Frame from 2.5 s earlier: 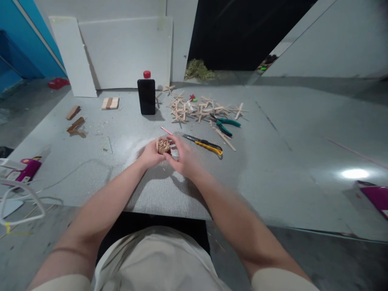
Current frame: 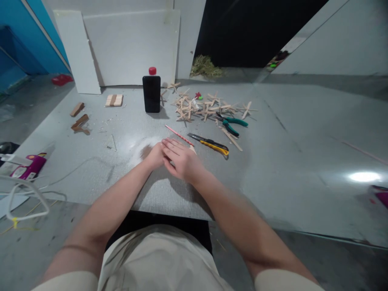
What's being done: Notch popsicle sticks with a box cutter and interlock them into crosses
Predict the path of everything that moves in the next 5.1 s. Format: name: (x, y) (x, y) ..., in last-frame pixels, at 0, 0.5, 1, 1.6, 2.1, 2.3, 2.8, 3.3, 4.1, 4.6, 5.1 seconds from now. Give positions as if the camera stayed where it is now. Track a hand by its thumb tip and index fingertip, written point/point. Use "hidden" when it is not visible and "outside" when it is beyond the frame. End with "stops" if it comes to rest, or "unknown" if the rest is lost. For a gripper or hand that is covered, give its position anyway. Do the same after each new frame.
bundle of loose popsicle sticks: hidden (165, 150) (114, 140) (118, 164) (119, 162) (118, 154) (117, 112) (118, 115) (111, 114) stops
right hand: (165, 159)/(156, 148) (170, 158)/(159, 144) (172, 155)/(164, 142) (178, 160)/(168, 145) (178, 161)/(167, 147) (173, 158)/(163, 149) (171, 156)/(164, 151) (170, 157)/(162, 152) (197, 133)/(194, 131) (190, 139)/(185, 138) (193, 146)/(191, 148)

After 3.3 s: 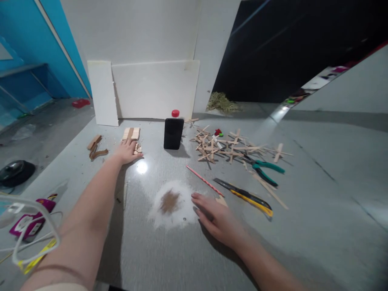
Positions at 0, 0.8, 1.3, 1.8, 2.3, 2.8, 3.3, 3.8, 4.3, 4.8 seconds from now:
wooden popsicle stick: hidden (227, 215) (227, 215) (225, 213) (206, 213) (194, 224) (192, 211) (187, 194) (188, 201) (187, 199)
wooden popsicle stick: hidden (230, 214) (229, 214) (228, 214) (212, 215) (197, 216) (203, 206) (208, 197) (212, 188) hidden
wooden popsicle stick: hidden (233, 214) (234, 216) (234, 218) hidden hidden hidden hidden (216, 190) (230, 200)
left hand: (142, 154)/(137, 144) (148, 163)/(152, 155) (138, 273)/(142, 263) (141, 258)/(140, 247) outside (193, 219)/(188, 210) (193, 226)/(191, 212) (188, 210)/(189, 194) (186, 211)/(190, 207) (131, 202)/(126, 186)
right hand: (200, 211)/(189, 202) (235, 187)/(229, 181) (229, 198)/(221, 194) (227, 198)/(224, 200) (214, 215)/(214, 217) (201, 205)/(198, 212) (201, 213)/(193, 209) (202, 212)/(197, 203) (215, 199)/(213, 198) (215, 195)/(211, 188)

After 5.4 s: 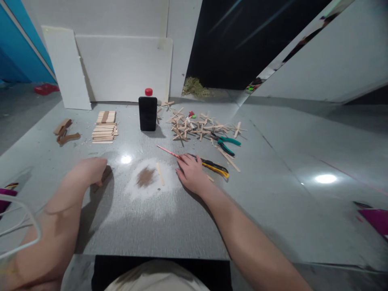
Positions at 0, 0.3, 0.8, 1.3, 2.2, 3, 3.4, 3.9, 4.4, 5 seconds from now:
pink pencil: (172, 154) (172, 155) (173, 155) (173, 154) (172, 155) (173, 159) (176, 158) (174, 157) (177, 156) (186, 154)
thin metal rod: hidden hidden (111, 192) (152, 189) hidden hidden hidden hidden (163, 187) hidden
left hand: (98, 182)/(99, 174) (103, 180)/(105, 177) (112, 182)/(111, 174) (146, 183)/(144, 180) (153, 194)/(149, 181) (153, 195)/(147, 184) (153, 195)/(147, 185) (152, 186)/(150, 183) (156, 178)/(159, 172) (158, 179)/(159, 173)
right hand: (178, 169)/(175, 162) (179, 170)/(174, 162) (178, 172)/(173, 163) (177, 170)/(175, 162) (178, 167)/(172, 161) (177, 166)/(176, 164) (174, 171)/(176, 160) (171, 174)/(174, 162) (170, 176)/(171, 164) (176, 166)/(177, 162)

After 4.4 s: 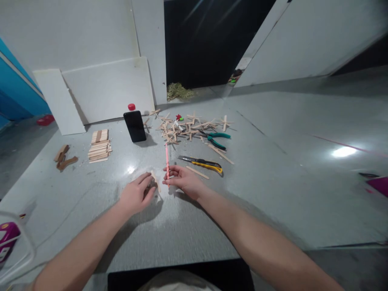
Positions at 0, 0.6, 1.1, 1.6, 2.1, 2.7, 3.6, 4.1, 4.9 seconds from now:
pink pencil: (167, 162) (175, 159) (174, 184) (173, 185) (189, 180) (172, 198) (173, 204) (175, 205) (172, 194)
wooden popsicle stick: (155, 180) (156, 181) (156, 183) (154, 181) (154, 186) (154, 184) (156, 190) (156, 189) (156, 187)
thin metal rod: (159, 195) hidden hidden hidden hidden hidden (156, 190) (156, 189) (155, 186)
left hand: (152, 187)/(155, 180) (155, 188)/(155, 182) (155, 190)/(159, 185) (155, 194)/(158, 188) (153, 198)/(154, 195) (152, 192)/(157, 187) (157, 201)/(157, 190) (154, 195)/(156, 188) (154, 190)/(155, 186)
right hand: (163, 184)/(164, 171) (167, 172)/(170, 168) (167, 179)/(167, 181) (163, 181)/(165, 182) (166, 172)/(173, 177) (157, 178)/(156, 183) (161, 186)/(157, 189) (161, 184)/(158, 189) (162, 181)/(159, 186)

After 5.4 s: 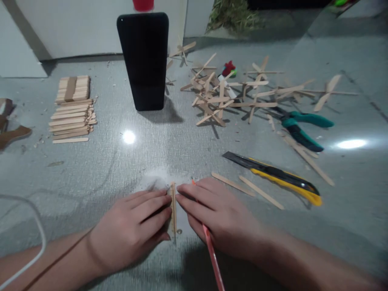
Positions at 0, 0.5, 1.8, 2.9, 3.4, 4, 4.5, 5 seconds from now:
pink pencil: (212, 251) (254, 238) (232, 231) (232, 232) (232, 231) (232, 231) (233, 231) (235, 231)
right hand: (187, 203)/(173, 205) (203, 200)/(184, 200) (188, 206)/(201, 219) (191, 207)/(205, 219) (191, 205)/(205, 218) (191, 206)/(208, 221) stops

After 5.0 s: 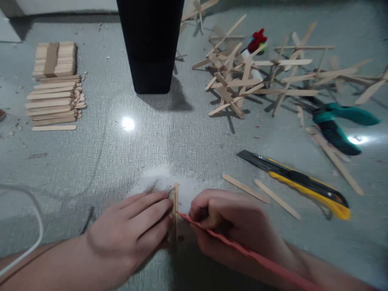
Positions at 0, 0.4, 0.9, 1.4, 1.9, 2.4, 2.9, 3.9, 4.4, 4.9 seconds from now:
pink pencil: (252, 255) (253, 253) (253, 254) (254, 251) (258, 250) (276, 248) (280, 244) (274, 236) stops
thin metal rod: (176, 218) (176, 218) (176, 218) (176, 218) (176, 218) (176, 214) (175, 208) stops
right hand: (194, 216)/(218, 240) (195, 216)/(219, 236) (197, 216)/(221, 238) (193, 212)/(216, 231) (194, 211)/(221, 233) (198, 213)/(211, 227) (196, 209)/(208, 224) (232, 234)/(183, 209) (231, 227)/(184, 206) (229, 230)/(185, 207)

